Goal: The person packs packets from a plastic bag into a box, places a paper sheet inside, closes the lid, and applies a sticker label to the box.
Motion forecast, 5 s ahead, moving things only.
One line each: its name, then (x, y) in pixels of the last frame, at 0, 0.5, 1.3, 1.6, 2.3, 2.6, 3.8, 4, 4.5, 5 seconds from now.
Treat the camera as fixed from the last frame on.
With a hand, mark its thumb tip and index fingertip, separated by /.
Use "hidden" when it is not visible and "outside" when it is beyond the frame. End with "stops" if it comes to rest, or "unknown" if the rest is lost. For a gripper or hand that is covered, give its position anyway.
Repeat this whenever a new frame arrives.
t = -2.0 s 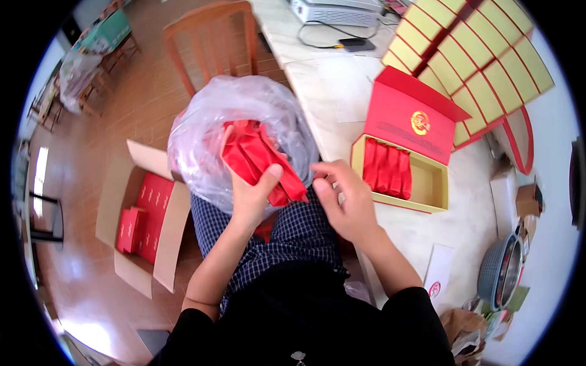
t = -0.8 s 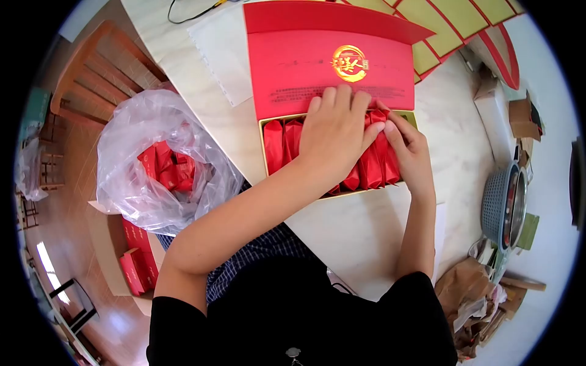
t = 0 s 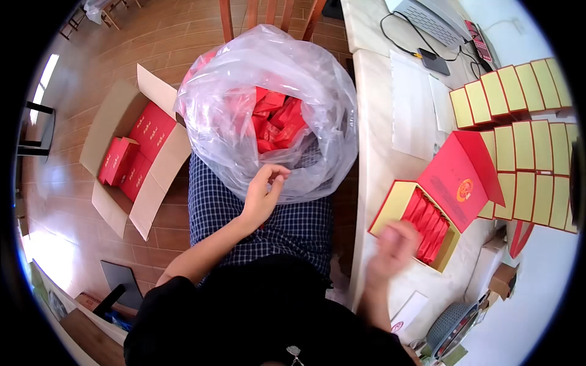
bunch of red packets: hidden hidden (235, 157) (224, 167) (230, 166) (232, 160) (231, 152) (219, 142) (204, 150) (204, 145)
left hand: (282, 178)/(286, 172) (237, 174)/(241, 169) (242, 152)/(217, 123) (203, 141)/(218, 137) (248, 176)/(233, 138) (243, 157)/(228, 141) (227, 141)/(235, 138) (219, 137)/(238, 137) (184, 135)/(208, 123) (188, 137)/(210, 138)
right hand: (388, 230)/(388, 223) (294, 128)/(295, 115) (253, 164)/(254, 170) (238, 178)/(245, 182) (228, 161)/(230, 148) (278, 103)/(286, 98) (237, 155)/(241, 133) (216, 173)/(224, 138) (230, 179)/(227, 175) (219, 174)/(220, 155)

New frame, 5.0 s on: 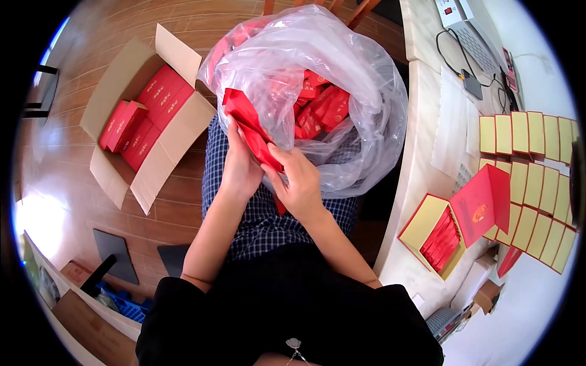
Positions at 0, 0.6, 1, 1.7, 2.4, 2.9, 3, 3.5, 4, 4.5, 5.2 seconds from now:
bunch of red packets: (251, 130) (232, 132) (227, 134) (225, 141) (273, 131) (284, 157) (287, 159) (275, 155) (281, 151) (278, 162) (275, 152)
left hand: (230, 117)/(258, 123) (219, 125)/(235, 130) (208, 128)/(228, 131) (202, 141)/(232, 141) (258, 132)/(275, 128) (301, 141)/(279, 109) (306, 148)/(283, 115) (290, 146)/(269, 134) (300, 150)/(282, 118) (294, 176)/(281, 129) (284, 168)/(261, 116)
right hand: (265, 166)/(274, 147) (268, 170)/(272, 166) (268, 164)/(279, 171) (259, 162)/(260, 170) (291, 135)/(286, 136) (294, 140)/(272, 147) (304, 138)/(283, 141) (326, 100)/(354, 93) (298, 141)/(317, 109) (293, 151)/(295, 124) (298, 153)/(308, 113)

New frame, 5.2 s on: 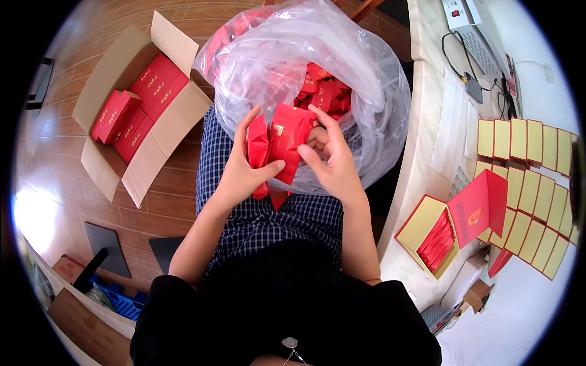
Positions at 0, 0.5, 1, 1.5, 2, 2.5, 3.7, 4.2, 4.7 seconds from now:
bunch of red packets: (276, 149) (267, 158) (269, 167) (271, 170) (264, 164) (232, 157) (274, 229) (460, 279) (449, 267)
left hand: (285, 166)/(261, 110) (272, 173)/(265, 116) (263, 163)/(274, 152) (289, 176)/(279, 139) (282, 169)/(264, 122) (217, 139)/(258, 127) (288, 238)/(275, 195) (467, 287)/(480, 257) (461, 267)/(461, 246)
right hand: (299, 151)/(312, 110) (278, 172)/(295, 116) (288, 160)/(296, 107) (284, 149)/(288, 127) (327, 103)/(328, 98) (321, 108)/(333, 105) (292, 232)/(288, 202) (471, 283)/(479, 269) (468, 266)/(465, 257)

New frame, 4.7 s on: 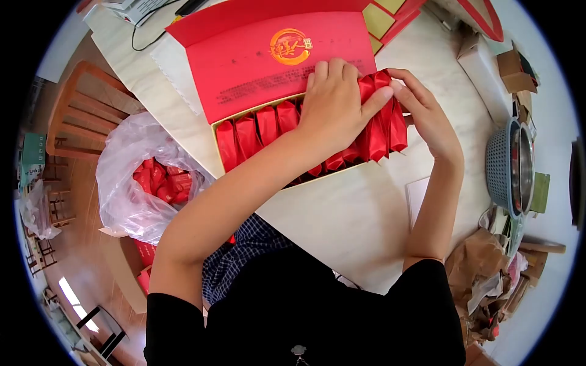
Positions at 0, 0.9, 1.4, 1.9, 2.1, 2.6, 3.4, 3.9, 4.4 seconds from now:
bunch of red packets: (379, 117) (351, 151) (342, 143) stops
pair of red packets: hidden hidden hidden hidden hidden (167, 204) (167, 221) (170, 234) (151, 224)
left hand: (387, 96)/(352, 79) (354, 106)/(353, 83) (180, 231)/(182, 226) (167, 248)/(166, 243) (166, 248)/(166, 243) (157, 201)/(156, 196) (148, 232)/(159, 223) (162, 229)/(159, 213) (169, 232)/(143, 197)
right hand: (395, 81)/(383, 77) (366, 111)/(369, 110) (198, 192)/(190, 185) (147, 154)/(153, 144) (159, 152)/(162, 147) (173, 208)/(172, 201) (167, 186)/(168, 190) (156, 215)/(156, 210) (138, 209)/(138, 204)

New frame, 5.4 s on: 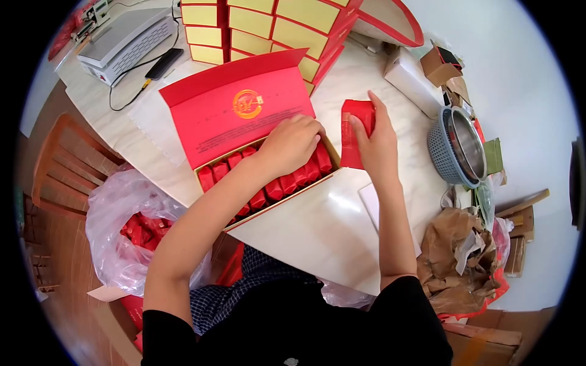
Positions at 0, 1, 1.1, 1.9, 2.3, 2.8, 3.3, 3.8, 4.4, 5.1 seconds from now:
pair of red packets: (357, 133) (322, 140) (323, 141) (329, 150) (330, 152) (328, 151) (320, 155) (330, 166) stops
left hand: (318, 140)/(320, 132) (308, 146)/(304, 145) (306, 141)/(303, 141) (307, 138)/(300, 139) (307, 136)/(301, 139) (307, 145)/(301, 144) (316, 167)/(307, 168) (309, 165)/(312, 134) (315, 175)/(317, 151) (311, 174)/(316, 155)
right hand: (355, 117)/(372, 96) (317, 123)/(322, 111) (317, 120)/(321, 111) (309, 111)/(321, 120) (311, 111)/(322, 125) (323, 124)/(325, 127) (323, 140)/(324, 125) (313, 159)/(322, 130) (402, 209)/(409, 203) (400, 209)/(407, 207)

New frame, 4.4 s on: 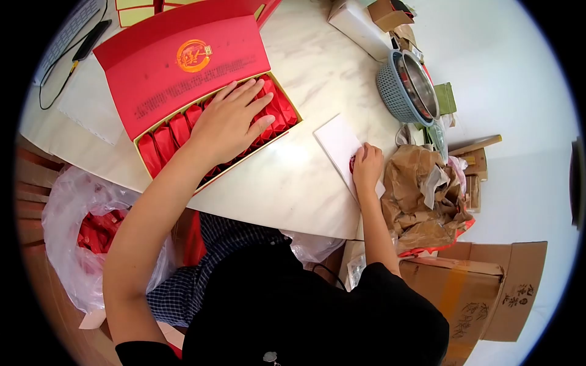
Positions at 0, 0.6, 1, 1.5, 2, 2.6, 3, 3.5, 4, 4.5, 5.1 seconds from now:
red gift box with hinged lid: (207, 99) (207, 99) (207, 99) (207, 99) (207, 99) (207, 99) (207, 99) (202, 101) (211, 122) (213, 134) (184, 162)
translucent paper sheet with red logo: (346, 157) (346, 157) (346, 157) (349, 158) (347, 149) (234, 155) (217, 132) (216, 134) (209, 144) hidden hidden
right hand: (361, 148)/(366, 142) (358, 149)/(365, 146) (358, 149)/(365, 146) (365, 149)/(368, 148) (375, 149)/(376, 145) (292, 113)/(295, 104) (269, 75)/(271, 76) (269, 78)/(271, 75) (310, 36)/(277, 41) (270, 66)/(259, 81) (129, 59)/(132, 48)

